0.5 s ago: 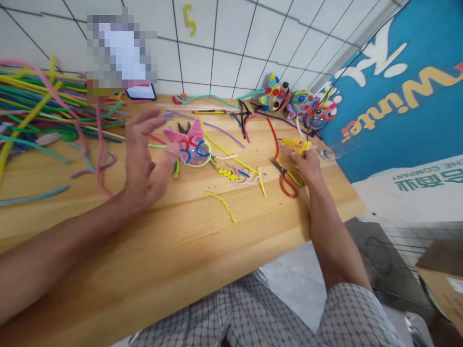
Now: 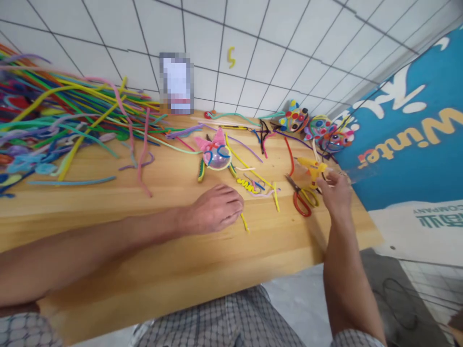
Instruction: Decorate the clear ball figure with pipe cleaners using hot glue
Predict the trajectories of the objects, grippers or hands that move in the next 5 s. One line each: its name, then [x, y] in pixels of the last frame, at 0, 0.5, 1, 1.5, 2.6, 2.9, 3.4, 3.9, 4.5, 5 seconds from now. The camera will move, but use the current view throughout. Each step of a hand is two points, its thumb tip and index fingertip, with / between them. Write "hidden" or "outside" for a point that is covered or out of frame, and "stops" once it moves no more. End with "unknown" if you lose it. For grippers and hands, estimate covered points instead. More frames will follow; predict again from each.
coiled yellow pipe cleaner: [246, 184] [246, 184] [246, 184] [246, 184] [246, 184] [246, 184] [246, 184] [250, 196] [283, 189] [283, 189]
short pink pipe cleaner piece: hidden hidden hidden hidden [257, 182] [259, 180] [260, 180] [250, 181] [248, 179] [249, 183]
left hand: [240, 209]/[239, 213] [206, 170]/[199, 164] [210, 172]/[209, 156] [210, 175]/[207, 151] [211, 176]/[209, 162] [253, 193]/[257, 177] [250, 194]/[248, 192] [255, 180]/[248, 192] [248, 181]/[241, 196] [250, 185]/[241, 198]
right hand: [314, 176]/[321, 175] [243, 173]/[246, 160] [219, 169]/[225, 149] [250, 165]/[253, 147] [259, 181]/[259, 184] [263, 182]/[262, 186] [266, 177]/[266, 182] [248, 189]/[245, 189] [298, 175]/[291, 164] [260, 180]/[257, 175]

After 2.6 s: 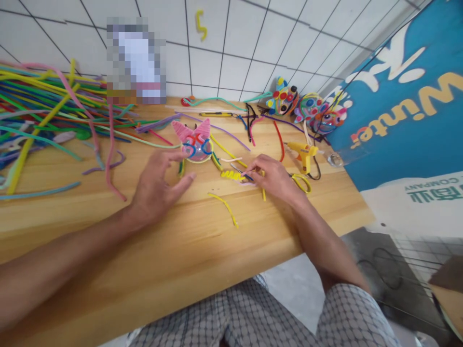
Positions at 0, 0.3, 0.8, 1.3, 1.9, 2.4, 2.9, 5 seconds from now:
coiled yellow pipe cleaner: [231, 175] [231, 175] [231, 175] [238, 189] [272, 178] stops
short pink pipe cleaner piece: [245, 173] [244, 172] [246, 171] [236, 173] [232, 171] [234, 175] [234, 175] [230, 167]
left hand: [191, 172]/[186, 156] [239, 186]/[242, 168] [237, 186]/[234, 184] [239, 172]/[234, 186] [231, 174]/[226, 190] [234, 178]/[227, 192] [232, 178]/[234, 181] [205, 126]/[188, 106]
right hand: [247, 172]/[247, 175] [249, 173]/[248, 177] [252, 168]/[253, 172] [235, 182]/[232, 182] [287, 161]/[279, 150] [244, 172]/[241, 166] [237, 172]/[236, 178] [231, 170]/[230, 170]

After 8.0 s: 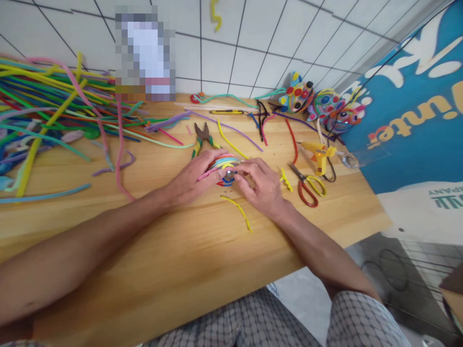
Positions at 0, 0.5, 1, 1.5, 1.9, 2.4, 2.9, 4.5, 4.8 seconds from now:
short pink pipe cleaner piece: [231, 171] [230, 171] [230, 172] hidden hidden hidden [233, 172] [236, 179] [236, 183]
left hand: [225, 171]/[230, 155] [225, 174]/[231, 154] [228, 175]/[230, 155] [228, 176]/[230, 156] [229, 176]/[232, 158] [230, 177]/[234, 159] [229, 176]/[234, 158] [227, 183]/[228, 155] [227, 184]/[227, 154]
right hand: [237, 175]/[230, 171] [234, 177]/[227, 172] [235, 178]/[226, 172] [232, 172]/[230, 175] [234, 170]/[231, 172] [234, 169]/[231, 171] [236, 167]/[235, 163] [241, 178]/[243, 182] [302, 172]/[308, 178]

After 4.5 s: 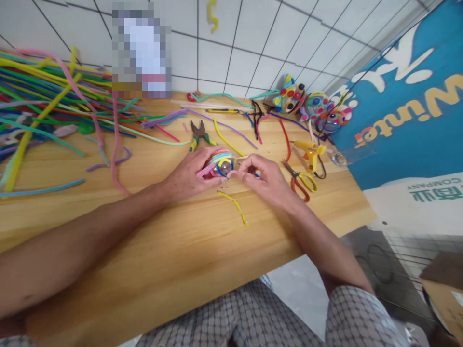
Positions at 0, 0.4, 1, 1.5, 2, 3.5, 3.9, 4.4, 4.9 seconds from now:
yellow hot glue gun: [310, 150] [310, 150] [306, 144] [269, 161] [256, 168] [251, 169] [252, 169] [251, 169] [257, 167]
right hand: [237, 173]/[239, 177] [295, 169]/[300, 174] [299, 151]/[307, 153] [267, 175]/[268, 174] [260, 183]/[255, 179] [258, 184]/[253, 177] [258, 184]/[252, 177] [258, 183]/[252, 176] [261, 180]/[255, 174]

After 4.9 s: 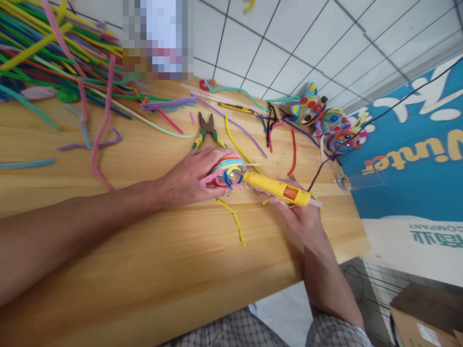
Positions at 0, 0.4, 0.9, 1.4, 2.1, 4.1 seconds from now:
yellow hot glue gun: [278, 189] [280, 189] [284, 190] [281, 189] [277, 191] [331, 173]
right hand: [269, 197]/[263, 188] [271, 198]/[265, 188] [274, 199]/[267, 190] [271, 199]/[265, 188] [268, 199]/[262, 191] [329, 178]/[340, 176]

